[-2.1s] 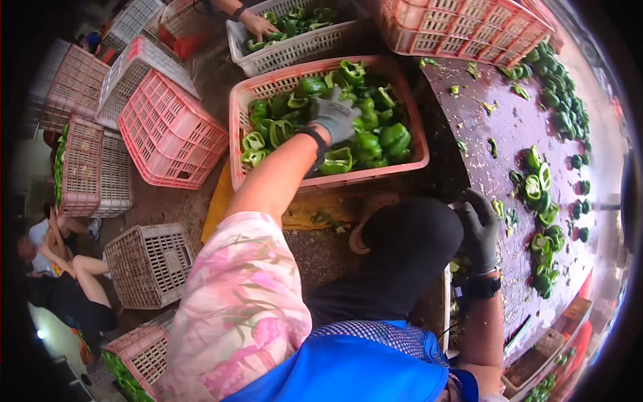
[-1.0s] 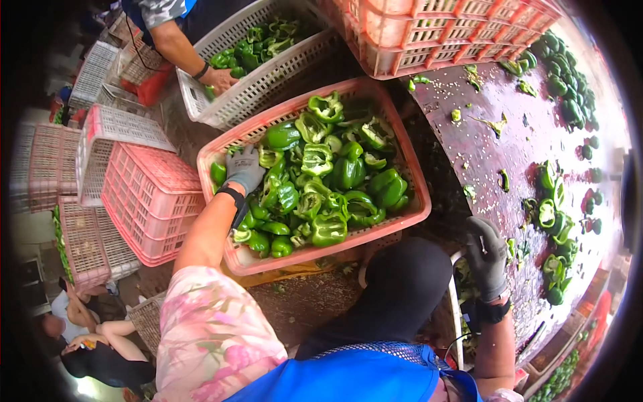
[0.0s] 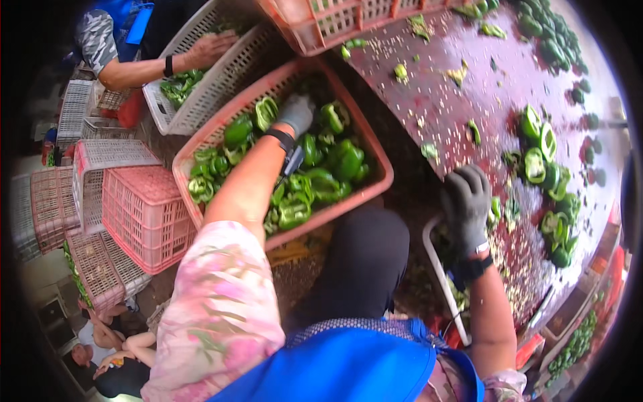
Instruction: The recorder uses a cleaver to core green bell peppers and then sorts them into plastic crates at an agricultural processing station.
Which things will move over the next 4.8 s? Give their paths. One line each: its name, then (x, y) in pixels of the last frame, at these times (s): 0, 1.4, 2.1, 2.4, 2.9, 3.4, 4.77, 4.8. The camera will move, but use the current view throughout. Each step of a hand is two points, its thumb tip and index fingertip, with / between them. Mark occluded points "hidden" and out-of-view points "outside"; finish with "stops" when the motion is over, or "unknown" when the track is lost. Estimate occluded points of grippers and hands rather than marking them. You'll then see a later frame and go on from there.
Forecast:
left hand: (310, 105)/(309, 97) (315, 196)/(319, 190) (285, 128)/(281, 108) (306, 120)/(300, 108) (253, 150)/(245, 128) (254, 147)/(250, 128) (498, 291)/(536, 253) (502, 303)/(534, 260)
right hand: (448, 190)/(452, 177) (455, 194)/(457, 178) (452, 188)/(454, 176) (458, 194)/(460, 182) (455, 186)/(458, 172) (449, 195)/(451, 178) (508, 294)/(510, 269) (508, 301)/(512, 274)

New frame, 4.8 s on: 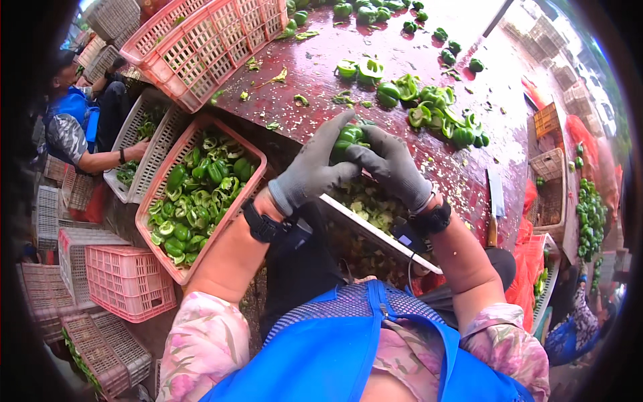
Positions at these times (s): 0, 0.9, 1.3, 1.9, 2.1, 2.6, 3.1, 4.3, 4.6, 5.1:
small green bell pepper: (349, 139) (286, 172) hidden hidden hidden hidden hidden hidden hidden hidden
green bell pepper half: (388, 94) (388, 94) (388, 94) (383, 98) (354, 122) (341, 154) (323, 173) hidden hidden hidden
green pepper half with stem: (347, 69) (347, 69) (347, 69) (347, 69) (347, 69) (347, 69) (347, 69) (328, 75) (322, 118) (337, 138)
left hand: (355, 160)/(354, 117) (266, 150)/(284, 144) (242, 143)/(235, 130) (341, 125)/(344, 120) (336, 120)/(350, 118) (329, 132)/(352, 139) (313, 154)/(328, 152) (297, 116)/(299, 111) (324, 123)/(326, 110) (342, 144)/(341, 125)
right hand: (353, 151)/(349, 139) (394, 202)/(390, 194) (385, 143)/(386, 126) (386, 97)/(382, 87) (375, 115)/(353, 117) (350, 154)/(343, 138) (329, 158)/(322, 151) (333, 85)/(334, 81) (347, 131)/(339, 119) (350, 151)/(341, 140)

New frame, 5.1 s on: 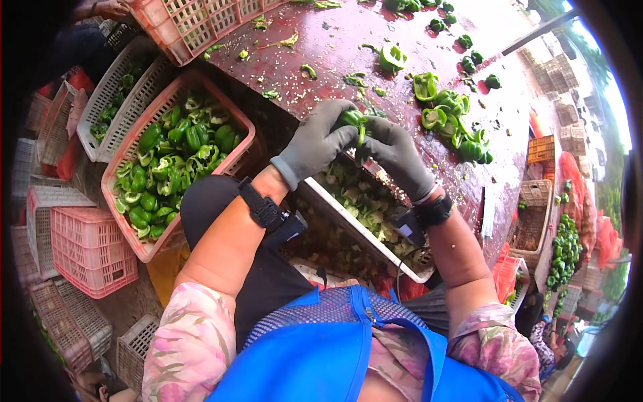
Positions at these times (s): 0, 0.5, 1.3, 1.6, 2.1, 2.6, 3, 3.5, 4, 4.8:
green pepper half with stem: (352, 125) (354, 122) (333, 131) (337, 142) hidden hidden hidden hidden hidden hidden
green bell pepper half: (393, 58) (393, 58) (393, 58) (393, 58) (393, 58) (334, 95) (320, 111) hidden hidden hidden
left hand: (351, 131)/(354, 110) (360, 133)/(363, 110) (324, 151)/(310, 126) (333, 153)/(329, 148) (255, 113)/(239, 81) (318, 85)/(326, 83) (327, 100)/(325, 94) (213, 96)/(198, 74) (345, 126)/(342, 104) (382, 138)/(379, 123)
right hand: (360, 142)/(350, 126) (363, 139)/(356, 134) (343, 133)/(341, 124) (351, 138)/(336, 135) (368, 95)/(374, 81) (346, 103)/(340, 88) (330, 133)/(327, 116) (345, 146)/(343, 129) (419, 88)/(423, 88) (418, 129)/(421, 115)

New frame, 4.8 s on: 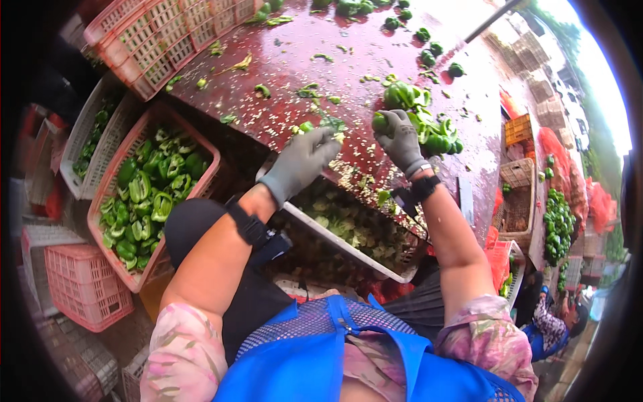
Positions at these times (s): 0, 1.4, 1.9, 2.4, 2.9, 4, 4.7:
green bell pepper piece: (381, 123) (335, 165) (334, 176) (317, 154) hidden hidden hidden
large green bell pepper: (399, 96) (399, 96) (399, 96) (399, 96) (399, 96) (335, 142) (334, 149)
left hand: (335, 146)/(333, 131) (335, 152)/(340, 142) (344, 161)/(343, 158) (308, 139)/(315, 141) (186, 122)/(170, 103) (323, 121)/(332, 112) (330, 137)/(334, 134)
right hand: (376, 131)/(377, 117) (337, 173)/(338, 173) (333, 178)/(329, 169) (316, 158)/(323, 155) (344, 173)/(346, 145) (410, 84)/(389, 73) (332, 173)/(329, 162)

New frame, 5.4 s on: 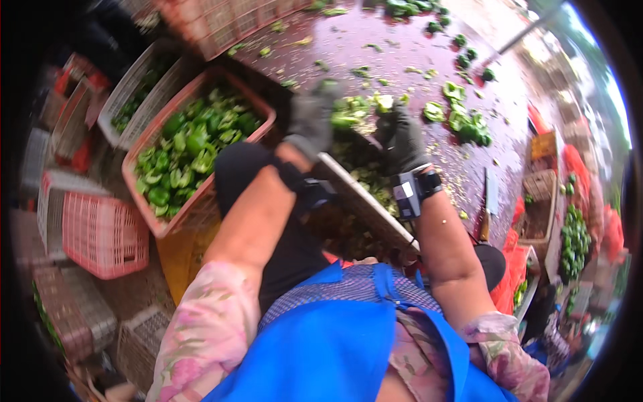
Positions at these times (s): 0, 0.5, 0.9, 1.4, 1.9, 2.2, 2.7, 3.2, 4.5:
green bell pepper piece: (433, 112) (429, 113) (402, 87) hidden hidden hidden hidden hidden hidden
green bell pepper pieces: (468, 133) (468, 133) (468, 133) (474, 123) (375, 70) hidden hidden hidden hidden
green bell pepper half: (453, 91) (453, 91) (453, 91) (453, 91) (453, 91) (453, 91) (464, 121) (257, 113) hidden
long green pepper slice: hidden hidden hidden hidden (462, 114) (461, 126) (460, 142) (258, 76) hidden
green bell pepper half: hidden hidden hidden hidden (483, 114) (483, 114) (483, 114) (483, 114) (386, 76)
left hand: (331, 87)/(333, 83) (323, 96)/(315, 81) (388, 145)/(379, 135) (394, 164)/(393, 150) (395, 174)/(395, 160) (390, 169)/(391, 155) (395, 177)/(397, 163) (389, 177)/(391, 163) (387, 104)/(382, 98)
right hand: (392, 103)/(383, 108) (430, 118)/(429, 110) (392, 89)/(391, 84) (446, 121)/(449, 105) (379, 72)/(374, 62) (429, 109)/(436, 83) (456, 129)/(453, 124) (409, 74)/(417, 58) (395, 91)/(384, 76)

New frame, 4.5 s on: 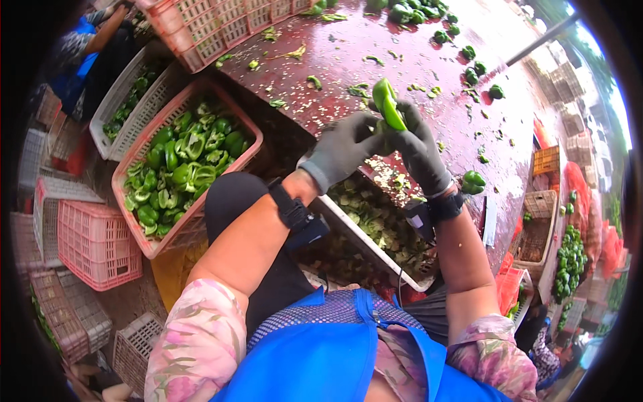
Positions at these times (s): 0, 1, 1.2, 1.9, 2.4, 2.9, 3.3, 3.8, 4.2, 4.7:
dark green bell pepper: (472, 182) (472, 182) (476, 183) (427, 219) (431, 230) (405, 249) (406, 246) (432, 245) (429, 239) (421, 232)
left hand: (386, 138)/(381, 127) (341, 146)/(343, 141) (377, 182)/(376, 173) (419, 199)/(429, 190) (411, 237)/(431, 201) (394, 243)/(402, 234) (402, 232)/(401, 222) (390, 209)/(394, 195) (405, 258)/(421, 247) (405, 258)/(410, 243)
right hand: (397, 126)/(386, 103) (350, 133)/(360, 94) (461, 177)/(476, 161) (455, 207)/(446, 194) (426, 236)/(423, 214) (402, 241)/(396, 234) (411, 233)/(403, 229) (446, 235)/(427, 224) (435, 236)/(418, 221) (408, 233)/(416, 209)

